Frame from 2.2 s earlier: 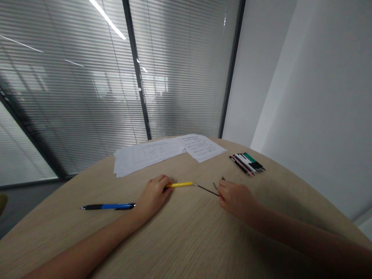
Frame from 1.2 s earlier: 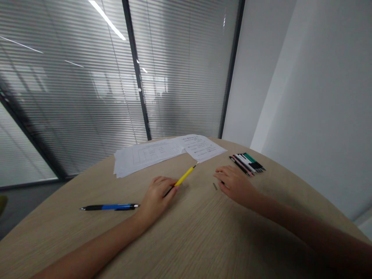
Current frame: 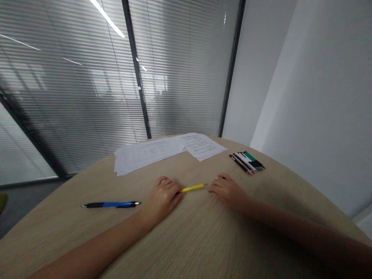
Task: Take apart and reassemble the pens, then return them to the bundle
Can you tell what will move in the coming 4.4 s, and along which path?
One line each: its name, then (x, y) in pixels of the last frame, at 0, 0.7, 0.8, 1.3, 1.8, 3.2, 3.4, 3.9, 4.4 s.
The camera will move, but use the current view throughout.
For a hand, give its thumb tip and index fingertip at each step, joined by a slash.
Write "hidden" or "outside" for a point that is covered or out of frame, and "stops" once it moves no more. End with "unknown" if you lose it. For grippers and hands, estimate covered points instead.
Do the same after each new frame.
yellow pen barrel: (188, 189) (188, 190) (189, 190) (191, 192) (191, 192) (192, 194) stops
small metal spring: (217, 193) (220, 202) (220, 202) (214, 189) stops
left hand: (182, 193)/(182, 192) (182, 193)/(183, 193) (182, 193)/(184, 192) (183, 195)/(185, 194) (183, 195)/(186, 195) (185, 197)/(186, 197) (185, 197)/(186, 198) (187, 202)/(187, 202) (186, 201)/(187, 200)
right hand: (216, 190)/(209, 193) (225, 200)/(224, 202) (224, 200)/(224, 202) (223, 190)/(223, 192) (223, 190)/(223, 193) (221, 192)/(221, 196) (222, 192)/(222, 194) (222, 191)/(221, 196) (219, 192)/(213, 191)

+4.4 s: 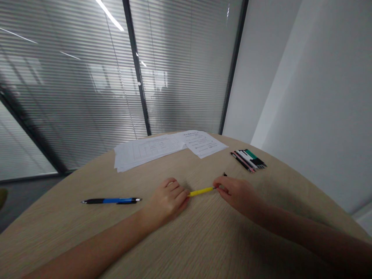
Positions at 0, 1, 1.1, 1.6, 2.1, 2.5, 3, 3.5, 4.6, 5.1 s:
yellow pen barrel: (195, 193) (191, 186) (191, 186) (192, 187) (191, 187) (192, 192) (191, 189) stops
small metal spring: (216, 188) (210, 178) (210, 178) hidden hidden hidden hidden hidden hidden hidden
black rubber pen grip: (225, 175) (219, 176) (218, 174) (215, 177) (214, 178) (209, 189) (202, 187) stops
left hand: (187, 198)/(188, 197) (184, 191)/(186, 190) (184, 191)/(186, 190) (184, 192)/(186, 191) (186, 193)/(187, 191) (187, 195)/(190, 193) (186, 193)/(189, 192) stops
right hand: (220, 189)/(214, 188) (223, 177)/(221, 176) (222, 175)/(219, 173) (219, 178)/(218, 177) (218, 179)/(217, 178) (213, 193)/(211, 189) (219, 179)/(214, 177) (225, 177)/(221, 177) outside unknown

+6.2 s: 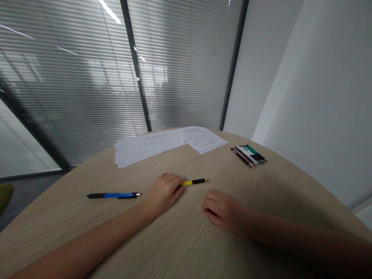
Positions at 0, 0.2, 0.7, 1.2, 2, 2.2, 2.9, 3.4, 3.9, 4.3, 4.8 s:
black rubber pen grip: (199, 181) (198, 180) (198, 179) (200, 181) (204, 187) (201, 180) (202, 184) (203, 185) (202, 184) (203, 186) (203, 187)
silver pen tip cone: hidden (209, 202) (213, 175) (211, 179) (213, 186) (210, 178) (212, 182) (212, 184) (211, 182) (212, 186) hidden
left hand: (184, 187)/(184, 185) (183, 186)/(184, 185) (184, 186)/(184, 184) (185, 188)/(187, 186) (186, 192)/(189, 191) (185, 188)/(187, 187) stops
right hand: (207, 214)/(205, 218) (212, 204)/(200, 202) (215, 176)/(213, 175) (210, 183)/(209, 179) (212, 180)/(217, 196) (213, 178)/(208, 181) (212, 179)/(211, 187) (211, 181)/(214, 190) (209, 184)/(210, 185) (212, 181)/(214, 193) (212, 187)/(211, 189)

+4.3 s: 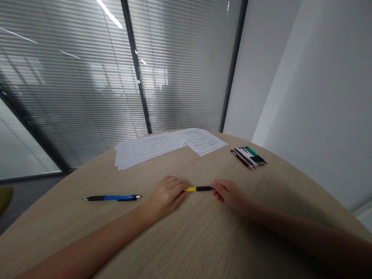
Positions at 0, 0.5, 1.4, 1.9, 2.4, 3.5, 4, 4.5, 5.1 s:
yellow pen barrel: (191, 189) (191, 190) (206, 185) (216, 183) (230, 174) (239, 176) (239, 177) (239, 177) (239, 167)
black rubber pen grip: (203, 188) (203, 190) (219, 191) (229, 192) (232, 190) (236, 191) (237, 192) (237, 192) (247, 178)
silver pen tip cone: (212, 188) hidden hidden (238, 199) (233, 199) (235, 200) (235, 202) (236, 202) (252, 187)
left hand: (186, 192)/(189, 190) (186, 192)/(188, 190) (199, 213)/(205, 210) (187, 192)/(185, 168) (187, 200)/(186, 180) (189, 200)/(186, 180) unknown
right hand: (212, 183)/(214, 195) (212, 189)/(211, 191) (204, 218)/(207, 219) (213, 184)/(206, 175) (229, 154)/(228, 165) (238, 149)/(248, 166) (238, 150)/(248, 167) (238, 150)/(248, 167) (232, 161)/(231, 157)

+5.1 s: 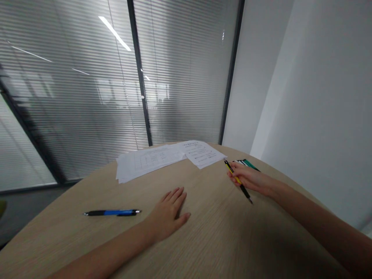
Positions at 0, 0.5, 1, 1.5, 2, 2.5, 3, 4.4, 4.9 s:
yellow pen barrel: (238, 181) (239, 176) (231, 179) (232, 185) (235, 178) (236, 172) stops
black rubber pen grip: (245, 192) (248, 184) (244, 188) (240, 191) (240, 182) (240, 177) (240, 176) (243, 177) (243, 177)
silver pen tip cone: (251, 201) (254, 190) hidden hidden hidden hidden hidden (248, 182) (248, 182)
right hand: (231, 175)/(229, 170) (234, 171)/(228, 165) (230, 180)/(225, 178) (247, 195)/(249, 198) (245, 186)/(247, 189) (243, 181)/(245, 182) (243, 179)/(246, 181) (210, 210)/(204, 193) (210, 209)/(204, 194)

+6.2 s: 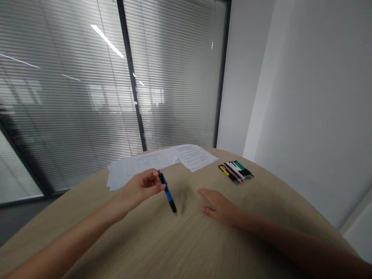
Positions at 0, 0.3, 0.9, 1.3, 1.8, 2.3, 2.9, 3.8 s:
blue pen with black grip: (167, 192) (175, 190) (184, 193) (181, 199) (155, 204) (143, 196) (148, 198) (173, 207)
left hand: (166, 186)/(163, 184) (166, 183)/(166, 182) (175, 194)/(174, 191) (170, 187)/(172, 186) (154, 172)/(149, 185) (140, 166)/(132, 179) (142, 170)/(134, 181) (163, 185)/(163, 189)
right hand: (203, 210)/(198, 194) (207, 195)/(200, 201) (203, 196)/(204, 207) (199, 212)/(201, 216) (203, 213)/(197, 198) (203, 213)/(197, 199) (203, 213)/(197, 199) (198, 218)/(192, 221)

